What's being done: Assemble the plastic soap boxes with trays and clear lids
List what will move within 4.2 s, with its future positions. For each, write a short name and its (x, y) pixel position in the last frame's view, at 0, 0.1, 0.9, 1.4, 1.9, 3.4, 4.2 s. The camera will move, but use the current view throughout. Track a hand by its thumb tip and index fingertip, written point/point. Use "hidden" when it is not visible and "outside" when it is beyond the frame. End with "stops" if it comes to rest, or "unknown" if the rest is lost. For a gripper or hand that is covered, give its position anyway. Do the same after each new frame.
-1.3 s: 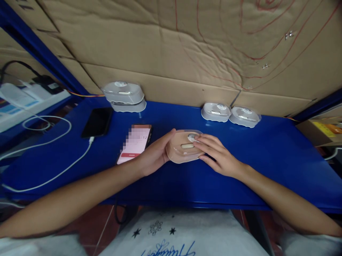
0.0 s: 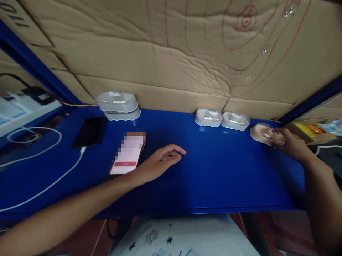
peach soap box: (265, 134) (266, 132) (247, 123) stops
gray soap box: (208, 118) (208, 118) (191, 116) (189, 156) (186, 154) (186, 145) (185, 146)
clear lid with sticker: (266, 132) (266, 130) (247, 120) stops
clear lid with sticker: (209, 114) (209, 114) (191, 113) (190, 146) (201, 132) stops
cream soap tray: hidden hidden hidden (188, 155) (186, 153) (175, 150) (175, 153)
left hand: (184, 154)/(186, 154) (184, 154)/(186, 154) (178, 150)/(179, 142) (185, 173)/(184, 140) (186, 169)/(180, 136) (182, 158)/(170, 125) (183, 162)/(178, 133)
right hand: (269, 143)/(270, 135) (270, 137)/(271, 130) (186, 126)/(184, 112) (195, 163)/(188, 146) (195, 165)/(188, 151) (196, 161)/(186, 145) (195, 164)/(185, 149)

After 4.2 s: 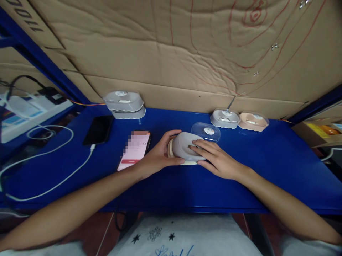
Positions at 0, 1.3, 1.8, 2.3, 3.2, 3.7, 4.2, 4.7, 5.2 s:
gray soap box: (189, 146) (187, 149) (184, 148) (185, 148) (183, 149) (182, 149) (178, 145) (181, 144) (191, 136)
clear lid with sticker: (206, 132) (206, 132) (205, 131) (186, 141) (183, 145) (183, 145) (179, 141) (182, 141) (191, 133)
cream soap tray: (179, 152) (188, 148) (184, 147) (187, 146) (186, 147) (185, 147) (181, 143) (180, 142) (191, 135)
left hand: (186, 162)/(182, 132) (178, 143)/(181, 137) (173, 139)/(177, 136) (174, 138)/(178, 137) (174, 136)/(179, 135) (174, 135)/(178, 135) (169, 133)/(174, 131) (170, 134)/(173, 127) (174, 137)/(176, 127)
right hand: (199, 163)/(189, 148) (197, 162)/(186, 152) (206, 142)/(204, 128) (203, 150)/(196, 137) (197, 161)/(192, 142) (197, 160)/(192, 139) (207, 146)/(203, 128) (202, 150)/(199, 131) (197, 144)/(195, 128)

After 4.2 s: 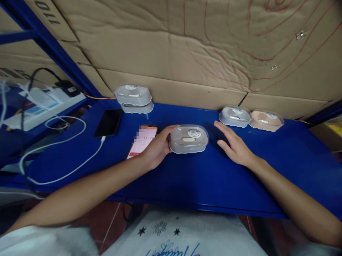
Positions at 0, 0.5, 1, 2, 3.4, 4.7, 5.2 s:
gray soap box: (188, 140) (190, 138) (199, 132) (291, 129) (266, 121) stops
gray soap box: (235, 117) (235, 117) (235, 117) (235, 117) (197, 150) (200, 151) (233, 118)
clear lid with sticker: (189, 136) (192, 136) (200, 128) (293, 126) (266, 118) stops
clear lid with sticker: (235, 114) (235, 114) (235, 114) (235, 114) (209, 134) (213, 130) (213, 130)
cream soap tray: (188, 139) (188, 138) (199, 132) hidden hidden hidden hidden
cream soap tray: hidden hidden hidden hidden (197, 149) (199, 171) (199, 166)
left hand: (177, 128)/(182, 127) (179, 129)/(181, 122) (182, 132)/(184, 122) (190, 149)/(195, 146) (192, 165)/(191, 134) (195, 169)/(193, 133) (189, 181)/(202, 151)
right hand: (216, 144)/(212, 124) (210, 148)/(207, 128) (205, 142)/(204, 125) (302, 136)/(303, 125) (212, 145)/(207, 134) (207, 165)/(198, 154) (237, 132)/(231, 122)

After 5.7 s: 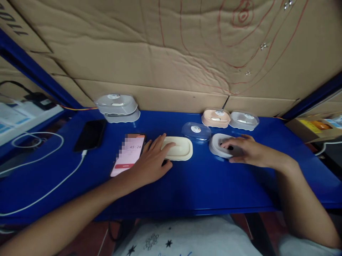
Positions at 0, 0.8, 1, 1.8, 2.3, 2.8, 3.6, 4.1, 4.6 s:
gray soap box: (224, 146) (239, 141) (239, 141) (228, 159) (192, 175) (199, 154) (185, 153) stops
clear lid with sticker: (196, 132) (193, 129) (199, 135) (205, 135) (205, 135) (205, 135) (205, 135) (210, 133) (185, 151)
cream soap tray: (177, 149) (174, 145) (172, 145) (179, 143) (189, 157) (170, 136) (187, 154) stops
left hand: (167, 161)/(174, 146) (167, 157)/(174, 144) (174, 160)/(173, 144) (180, 156)/(172, 137) (187, 175)/(184, 145) (172, 145)/(157, 128) (187, 169)/(173, 132) (184, 169)/(179, 137) (186, 171)/(180, 135)
right hand: (232, 159)/(224, 149) (204, 142)/(202, 126) (203, 148)/(206, 140) (226, 174)/(218, 147) (204, 172)/(197, 147) (207, 167)/(198, 147) (194, 173)/(187, 149) (212, 141)/(209, 127) (200, 166)/(191, 147)

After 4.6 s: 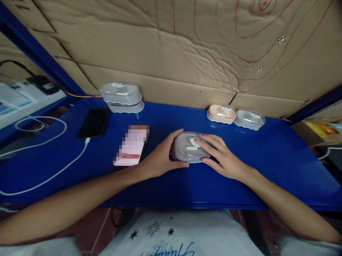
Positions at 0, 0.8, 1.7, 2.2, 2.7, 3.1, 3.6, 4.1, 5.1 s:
peach soap box: (221, 114) (221, 114) (221, 114) (221, 114) (221, 114) (221, 114) (191, 151) (190, 145) (186, 145)
gray soap box: (191, 149) (191, 150) (189, 150) (238, 143) (245, 131) (250, 121) stops
clear lid with sticker: (222, 111) (222, 111) (222, 111) (222, 111) (222, 111) (222, 111) (197, 137) (200, 123) (200, 123)
clear lid with sticker: (192, 144) (191, 146) (189, 146) (240, 139) (246, 128) (251, 117) stops
cream soap tray: (191, 148) (193, 150) (190, 149) (238, 143) hidden hidden hidden hidden hidden
cream soap tray: hidden hidden hidden hidden hidden hidden (190, 151) (188, 159) (184, 158)
left hand: (189, 165)/(184, 130) (189, 167)/(184, 129) (186, 167)/(184, 130) (185, 165)/(189, 143) (183, 163)/(187, 151) (183, 161)/(187, 141) (184, 165)/(180, 129) (188, 161)/(179, 124) (186, 165)/(180, 122)
right hand: (203, 161)/(196, 142) (205, 164)/(197, 144) (203, 165)/(196, 147) (239, 154)/(236, 141) unknown

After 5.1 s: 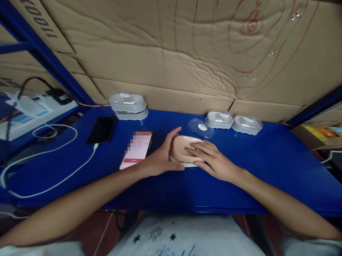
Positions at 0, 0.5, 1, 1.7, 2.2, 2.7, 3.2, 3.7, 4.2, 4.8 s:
peach soap box: (187, 149) (186, 151) (187, 148) (183, 148) (182, 146) (182, 146) (181, 147) (185, 148) (236, 146) (256, 125)
clear lid with sticker: (200, 128) (200, 128) (200, 128) (200, 128) (199, 127) (185, 143) (183, 144) (187, 145) (237, 143) (257, 123)
cream soap tray: (186, 162) (181, 161) (181, 158) (184, 147) (184, 145) (184, 147) (183, 147) (187, 147) hidden hidden
left hand: (188, 168)/(181, 128) (181, 139)/(188, 138) (176, 135)/(188, 138) (175, 135)/(184, 135) (170, 135)/(178, 134) (174, 131)/(183, 132) (173, 132)/(182, 133) (176, 134)/(182, 132) (188, 158)/(192, 151) (188, 157)/(192, 156)
right hand: (195, 163)/(186, 151) (196, 168)/(186, 152) (196, 164)/(189, 148) (199, 154)/(192, 139) (210, 139)/(205, 126) (199, 160)/(192, 142) (199, 160)/(192, 143) (196, 165)/(193, 143) (246, 157)/(244, 144) (267, 130)/(262, 121)

